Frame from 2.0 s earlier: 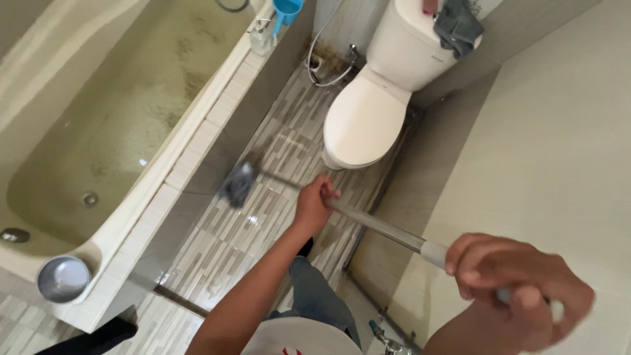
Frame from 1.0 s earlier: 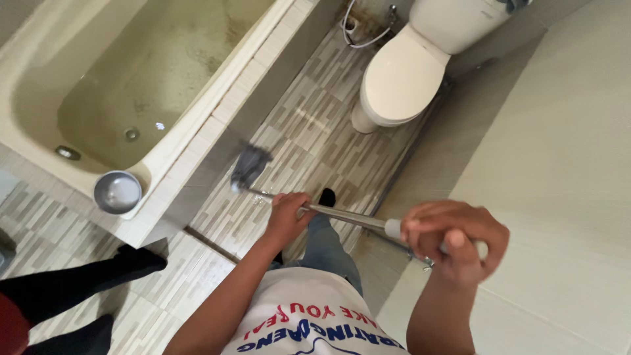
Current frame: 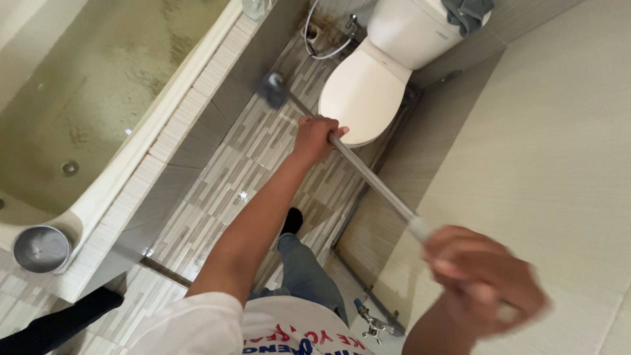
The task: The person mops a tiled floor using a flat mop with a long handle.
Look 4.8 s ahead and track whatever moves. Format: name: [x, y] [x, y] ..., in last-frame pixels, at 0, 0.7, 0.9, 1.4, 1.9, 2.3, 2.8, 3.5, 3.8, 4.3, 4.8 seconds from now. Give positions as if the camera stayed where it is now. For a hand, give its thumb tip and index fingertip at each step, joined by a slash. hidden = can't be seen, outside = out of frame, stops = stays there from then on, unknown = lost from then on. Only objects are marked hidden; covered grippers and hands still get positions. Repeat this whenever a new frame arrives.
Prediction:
long-handled mop with grey head: [341, 148] [251, 289] [235, 309] [317, 206] [325, 161] [264, 273] [261, 294] [356, 172] [319, 230] [243, 318] [319, 231]
left hand: [345, 129]/[328, 140] [254, 255]/[252, 255] [242, 270]/[235, 280] [316, 185]/[308, 192] [331, 142]/[317, 149] [273, 235]/[268, 237] [265, 263]/[260, 259] [351, 156]/[339, 159] [313, 199]/[313, 201] [247, 278]/[233, 284] [319, 199]/[309, 199]
right hand: [488, 296]/[448, 261] outside outside/[317, 351] [501, 315]/[481, 285] [381, 272]/[361, 252] outside outside/[385, 350] [441, 306]/[433, 287] outside outside outside

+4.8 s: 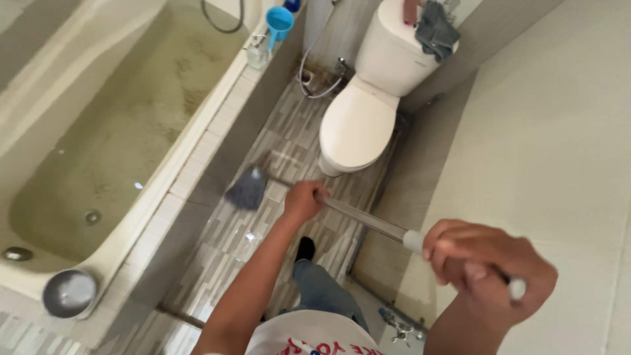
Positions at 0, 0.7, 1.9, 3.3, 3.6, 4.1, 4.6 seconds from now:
long-handled mop with grey head: [332, 203] [305, 231] [333, 145] [303, 237] [332, 189] [322, 177] [278, 296]
left hand: [328, 197]/[320, 198] [301, 221]/[302, 219] [333, 143]/[322, 152] [296, 234]/[299, 228] [326, 185]/[323, 189] [327, 162]/[316, 166] [282, 274]/[272, 281]
right hand: [471, 263]/[455, 235] [370, 299]/[349, 286] [394, 207]/[376, 196] [447, 246]/[424, 230] [467, 261]/[441, 262] [355, 261]/[335, 247] outside

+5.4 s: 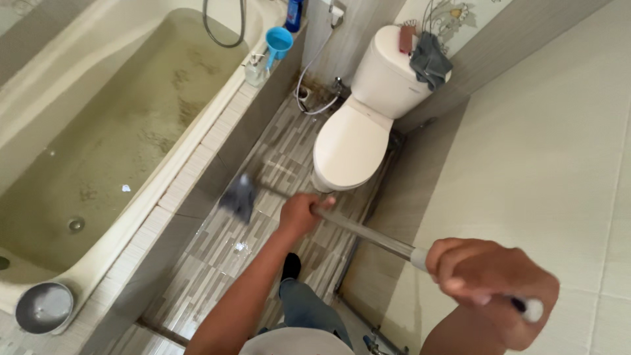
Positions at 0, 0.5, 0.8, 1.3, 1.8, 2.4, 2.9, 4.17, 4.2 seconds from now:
long-handled mop with grey head: [331, 216] [308, 216] [274, 267] [254, 289] [318, 176] [297, 229] [254, 311] [287, 237] [286, 246]
left hand: [333, 203]/[314, 214] [316, 197]/[300, 206] [278, 248]/[268, 257] [263, 262]/[255, 278] [322, 167]/[310, 183] [301, 211]/[288, 222] [261, 283]/[248, 300] [295, 219]/[281, 231] [292, 225]/[278, 237]
right hand: [476, 294]/[462, 279] [366, 308]/[338, 299] [348, 334]/[315, 326] [350, 293]/[318, 278] [417, 210]/[396, 182] [365, 294]/[339, 275] [347, 328]/[317, 315] [366, 321]/[322, 322] [367, 330]/[323, 334]

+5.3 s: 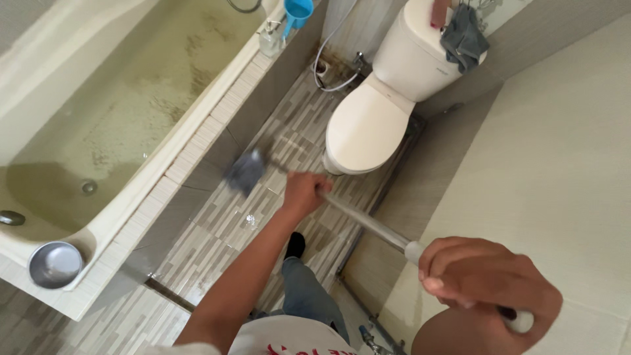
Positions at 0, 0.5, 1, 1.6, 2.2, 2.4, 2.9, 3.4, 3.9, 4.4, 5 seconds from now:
long-handled mop with grey head: [333, 200] [324, 190] [271, 297] [300, 256] [325, 195] [307, 233] [261, 309] [337, 224] [322, 211] [259, 309] [314, 230]
left hand: [328, 189]/[324, 193] [332, 180]/[323, 183] [272, 269]/[274, 264] [299, 235]/[296, 243] [336, 178]/[320, 186] [316, 207]/[301, 215] [269, 266]/[255, 283] [330, 198]/[321, 211] [330, 182]/[317, 189] [273, 264]/[258, 278] [311, 201]/[301, 211]
right hand: [470, 302]/[443, 278] [364, 300]/[332, 282] outside [438, 294]/[413, 278] [362, 305]/[327, 288] [369, 354]/[336, 342] outside [470, 296]/[455, 276] [361, 331]/[338, 315] outside [454, 317]/[410, 289]

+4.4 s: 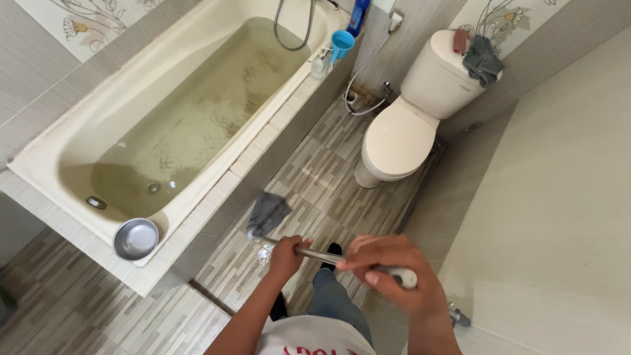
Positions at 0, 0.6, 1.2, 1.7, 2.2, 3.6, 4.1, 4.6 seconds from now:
long-handled mop with grey head: [310, 253] [356, 188] [370, 157] [310, 247] [312, 248] [306, 237] [335, 212] [379, 148]
left hand: [311, 240]/[298, 252] [346, 184]/[337, 194] [373, 155]/[360, 162] [311, 232]/[295, 245] [308, 235]/[300, 245] [311, 230]/[294, 239] [328, 210]/[326, 213] [380, 141]/[367, 152]
right hand: [370, 275]/[345, 264] [478, 194]/[443, 186] [416, 195]/[416, 207] [377, 285]/[376, 291] [413, 257]/[390, 270] [367, 254]/[356, 259] [471, 208]/[427, 210] [473, 204]/[442, 201]

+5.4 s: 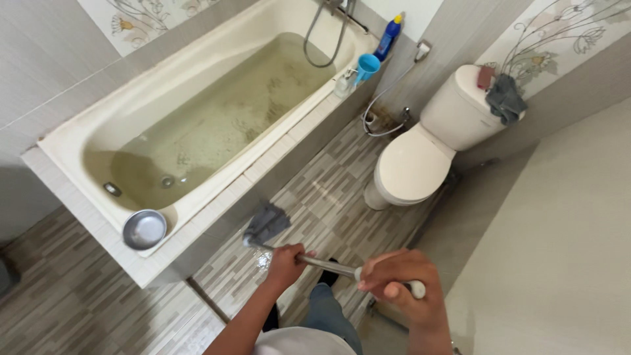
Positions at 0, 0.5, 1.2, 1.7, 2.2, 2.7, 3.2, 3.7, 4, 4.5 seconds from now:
long-handled mop with grey head: [313, 261] [330, 230] [383, 164] [321, 224] [339, 218] [391, 151] [368, 191] [329, 231] [355, 203] [402, 147]
left hand: [314, 251]/[299, 258] [326, 229]/[323, 233] [384, 165]/[369, 171] [318, 228]/[315, 226] [332, 211]/[330, 221] [392, 157]/[379, 165] [369, 200]/[352, 203] [320, 236]/[310, 242] [344, 211]/[344, 212] [401, 154]/[386, 160]
right hand: [391, 289]/[369, 285] [472, 240]/[428, 235] [417, 180]/[409, 190] [399, 224]/[378, 231] [458, 221]/[423, 218] [425, 170]/[412, 175] [418, 220]/[409, 220] [442, 219]/[407, 229] [514, 195]/[469, 205] [481, 168]/[456, 176]

